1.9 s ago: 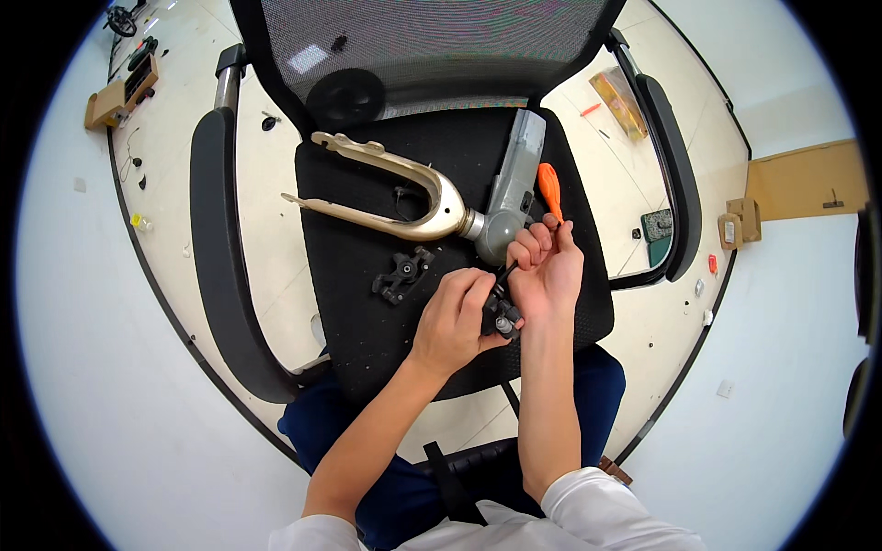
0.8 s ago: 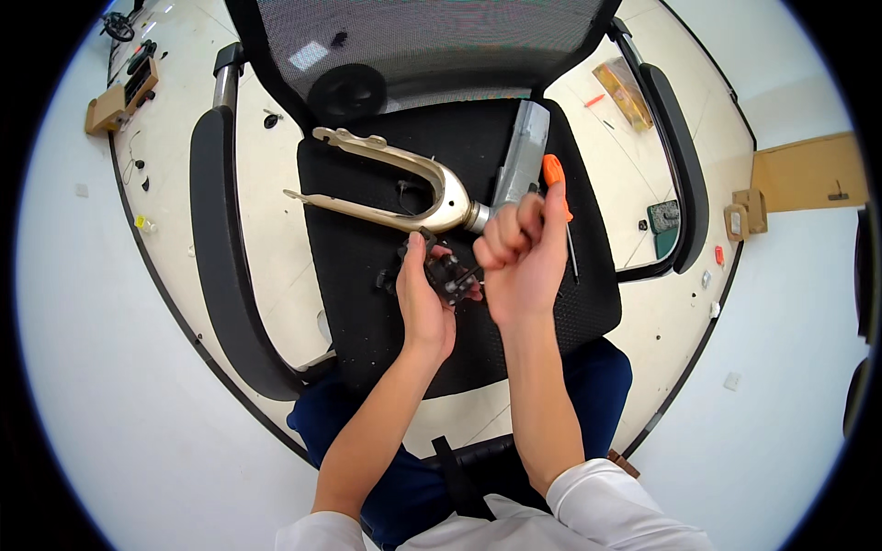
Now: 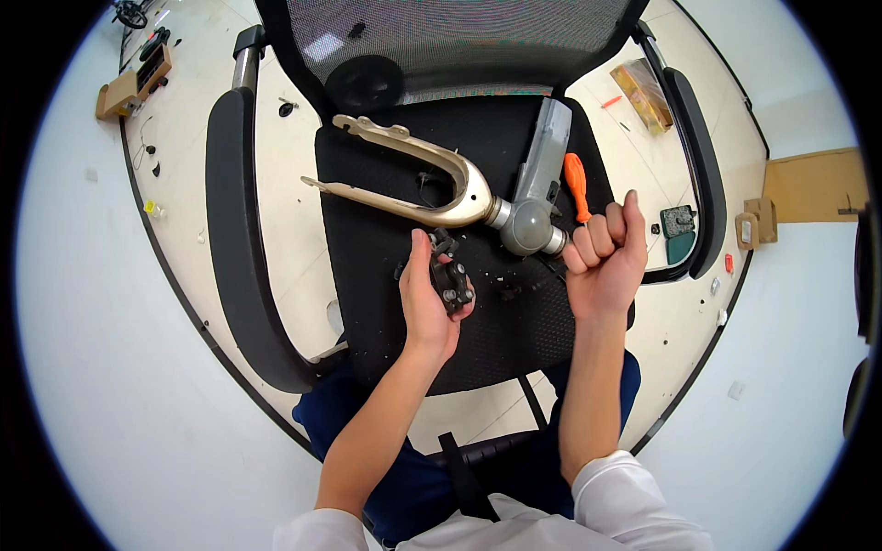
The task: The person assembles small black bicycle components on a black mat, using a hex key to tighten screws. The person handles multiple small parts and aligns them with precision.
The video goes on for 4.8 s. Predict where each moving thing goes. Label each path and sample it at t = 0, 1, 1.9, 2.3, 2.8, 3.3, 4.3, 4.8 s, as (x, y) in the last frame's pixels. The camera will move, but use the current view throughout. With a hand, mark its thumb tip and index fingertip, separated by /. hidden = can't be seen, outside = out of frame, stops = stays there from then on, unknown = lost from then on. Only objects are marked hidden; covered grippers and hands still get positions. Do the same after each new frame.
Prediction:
black brake caliper with silver bolts: (449, 275) (468, 263) (490, 290) (491, 288) (478, 287) (457, 286) (503, 291) (496, 301)
large black hex key: (555, 271) (520, 273) (516, 281) (538, 350) hidden hidden (570, 271) (582, 272)
left hand: (411, 233)/(445, 264) (489, 282)/(474, 248) (504, 296)/(498, 263) (502, 295)/(504, 262) (508, 285)/(492, 259) (471, 262)/(464, 264) (505, 257)/(505, 281) (496, 268)/(499, 289)
right hand: (637, 195)/(623, 245) (523, 280)/(524, 279) (508, 285)/(513, 295) (504, 285)/(499, 305) (501, 283)/(502, 300) (484, 289)/(485, 320) (603, 233)/(594, 276) (592, 271)/(579, 301)

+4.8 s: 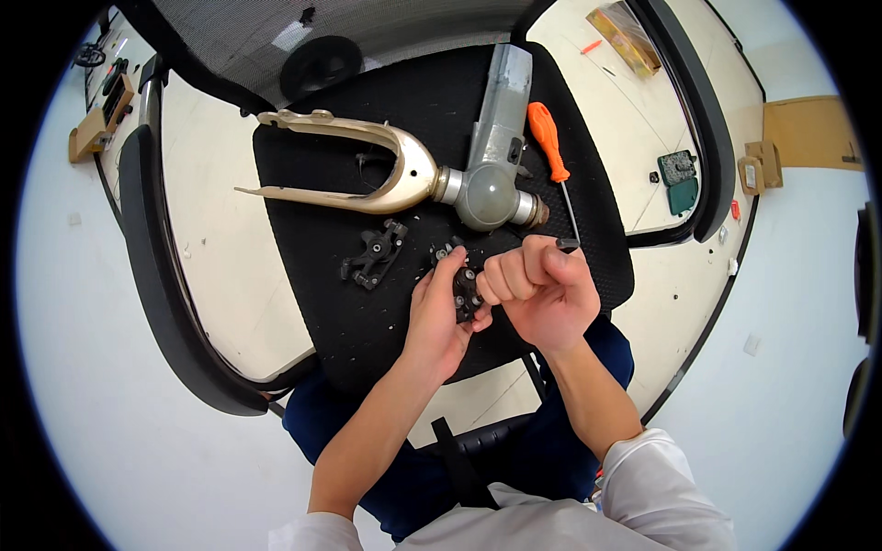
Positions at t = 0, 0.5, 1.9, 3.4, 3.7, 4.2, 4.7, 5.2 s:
black brake caliper with silver bolts: (463, 287) (445, 276) (423, 264) (403, 253) (393, 219) (394, 252) (423, 241) (416, 247)
large black hex key: (551, 251) (504, 263) hidden hidden hidden (427, 279) (389, 265) (434, 209)
left hand: (459, 248)/(467, 272) (436, 239)/(442, 260) (417, 233)/(419, 244) (432, 237)/(397, 244) (402, 196)/(402, 214) (391, 212)/(401, 246) (425, 209)/(431, 218) (407, 208)/(419, 222)
right hand: (562, 249)/(553, 285) (569, 217)/(536, 244) (467, 286)/(473, 305) (454, 268)/(468, 310) (436, 252)/(447, 271) (409, 298)/(435, 237) (446, 276)/(433, 241) (482, 272)/(452, 214)

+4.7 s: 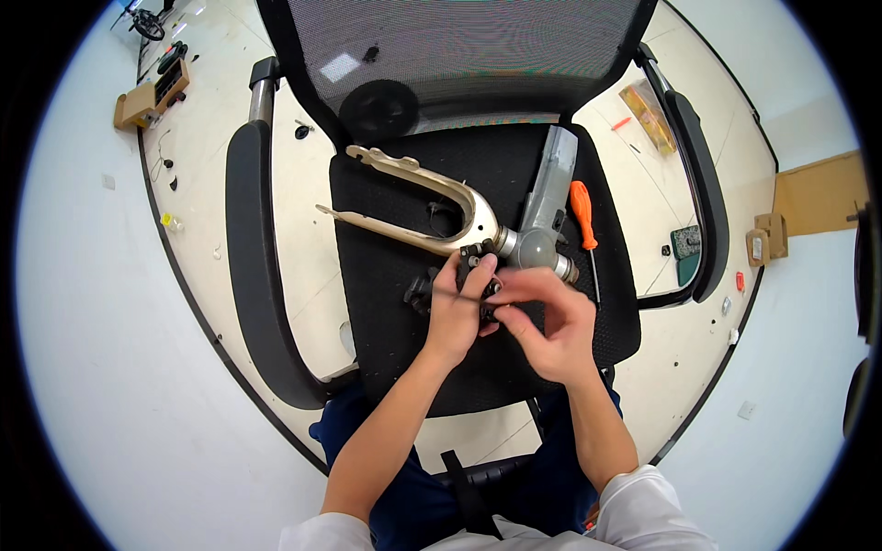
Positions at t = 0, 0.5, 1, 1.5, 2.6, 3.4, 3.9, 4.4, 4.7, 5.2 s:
black brake caliper with silver bolts: (481, 284) (477, 287) (474, 288) (476, 289) (462, 280) (478, 283) (477, 288) (508, 299) (442, 280) (510, 297)
large black hex key: (462, 296) (503, 258) (498, 263) (499, 264) hidden (503, 273) (517, 303) (544, 333) (498, 311) (436, 409)
left hand: (488, 257)/(489, 266) (476, 254)/(481, 267) (475, 256)/(478, 268) (474, 255)/(478, 271) (456, 244)/(466, 267) (470, 250)/(472, 266) (473, 250)/(479, 269) (523, 292)/(512, 297) (440, 249)/(449, 270) (512, 326)/(513, 313)
right hand: (504, 311)/(502, 282) (532, 312)/(516, 264) (527, 313)/(510, 268) (520, 319)/(510, 277) (490, 448)/(464, 411) (495, 469)/(470, 425) (531, 313)/(530, 286) (541, 291)/(543, 283) (504, 356)/(514, 343) (404, 428)/(438, 388)

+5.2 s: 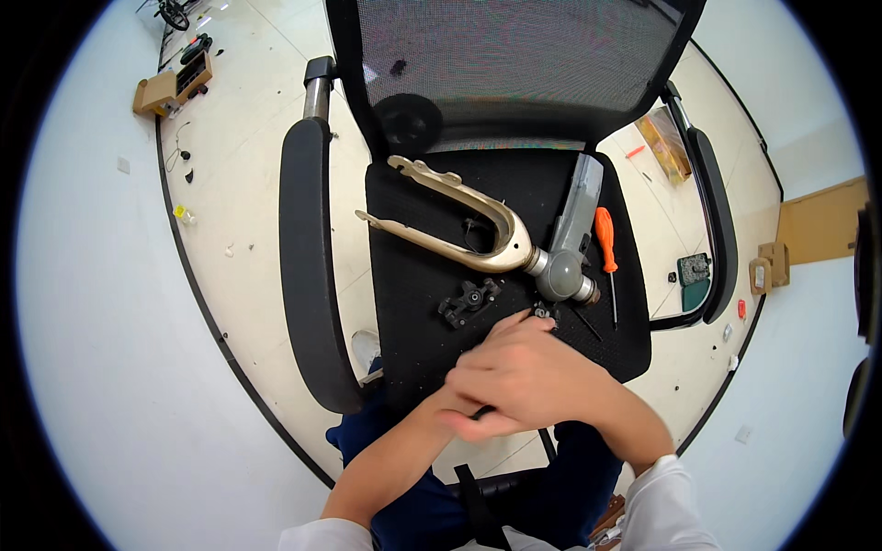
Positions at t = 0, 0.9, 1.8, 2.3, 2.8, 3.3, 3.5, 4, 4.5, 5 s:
black brake caliper with silver bolts: (543, 311) (543, 337) (485, 296) (503, 327) (519, 358) stops
black brake caliper: (469, 302) (469, 302) (469, 302) (469, 302) (476, 293) (493, 295) (504, 300) (503, 290) (489, 301) (495, 306)
large black hex key: (481, 412) (447, 385) (517, 381) (588, 308) (576, 341) (548, 290) (540, 302) (520, 297) (505, 312) (515, 315)
left hand: (544, 339)/(543, 327) (550, 321)/(538, 337) (475, 255)/(478, 276) (515, 332)/(494, 325) (491, 301)/(485, 283) (491, 271)/(508, 272) (499, 274)/(512, 279) (492, 271)/(503, 282) (487, 265)/(498, 294) (487, 255)/(508, 295)
right hand: (451, 430)/(481, 392) (409, 398)/(454, 397) (501, 336)/(512, 316) (553, 301)/(552, 301) (560, 303)/(556, 293) (556, 294)/(545, 282) (532, 303)/(533, 298) (515, 304)/(520, 300) (493, 315)/(509, 322) (502, 317)/(518, 320)

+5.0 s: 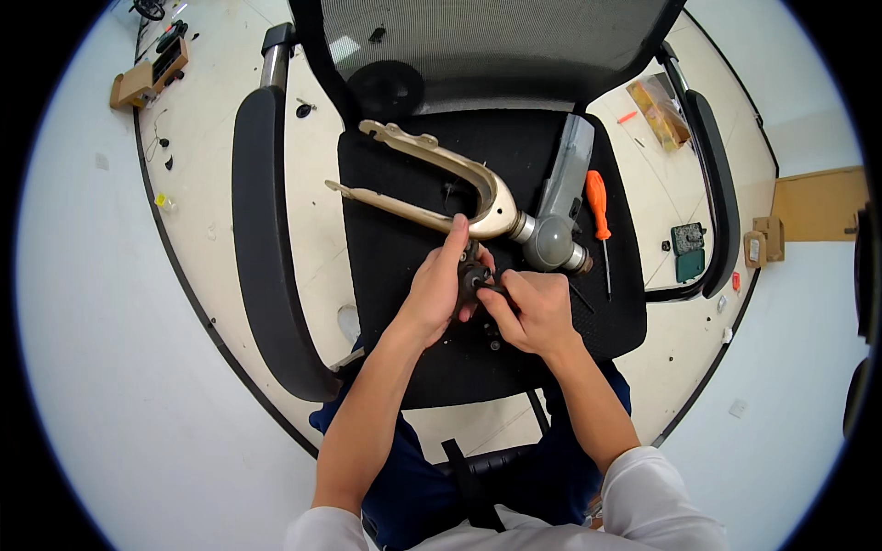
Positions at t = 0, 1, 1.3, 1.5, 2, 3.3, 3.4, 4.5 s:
black brake caliper: (474, 278) (443, 281) (482, 305) (485, 308) (486, 316) (508, 332) (509, 333) (516, 309)
large black hex key: (496, 288) (504, 287) (507, 287) hidden hidden (528, 335) (528, 339) hidden
left hand: (463, 223)/(488, 266) (431, 228)/(468, 282) (480, 249)/(501, 298) (487, 257)/(506, 302) (490, 269)/(503, 314) (505, 365)/(502, 353) (506, 365)/(501, 352) (515, 335)/(499, 326)
right hand: (482, 291)/(501, 293) (537, 292)/(545, 315) (511, 294)/(514, 311) (509, 301)/(521, 316) (500, 312)/(529, 316) (521, 347)/(561, 332) (522, 351)/(563, 333) (554, 327)/(560, 323)

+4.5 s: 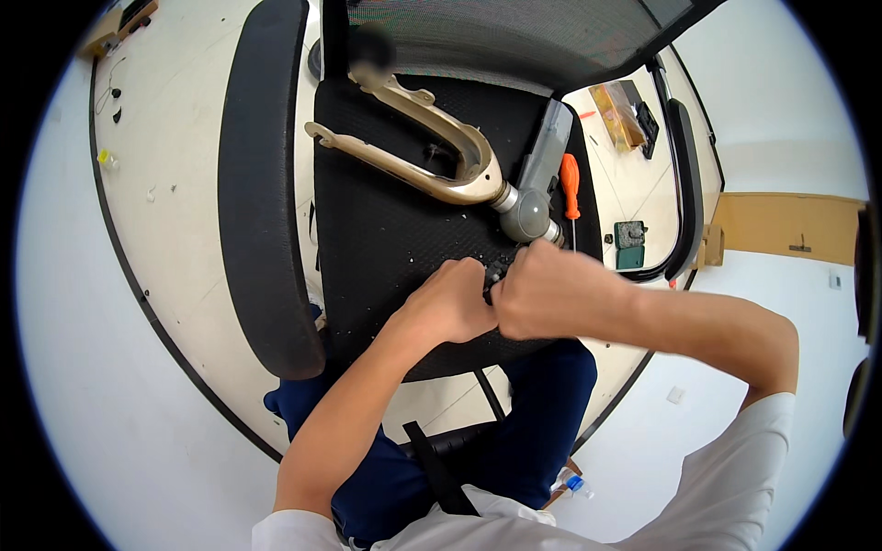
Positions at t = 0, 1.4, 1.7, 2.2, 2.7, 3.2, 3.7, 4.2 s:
black brake caliper: (492, 280) (485, 235) (491, 241) (504, 263) (496, 251) (501, 255) (502, 264) (501, 263)
large black hex key: hidden (502, 272) (519, 286) (560, 237) (518, 267) (471, 328) (572, 214) (560, 229)
left hand: (489, 306)/(470, 297) (495, 254)/(483, 243) (500, 227)/(492, 233) (494, 215)/(503, 258) (480, 213)/(498, 233) (489, 213)/(511, 233) (491, 213)/(515, 257) (487, 209)/(516, 257)
right hand: (537, 297)/(546, 293) (484, 312)/(492, 299) (515, 310)/(513, 300) (576, 223)/(570, 199) (485, 354)/(491, 341) (526, 331)/(496, 263) (557, 269)/(546, 203) (559, 272)/(535, 226)

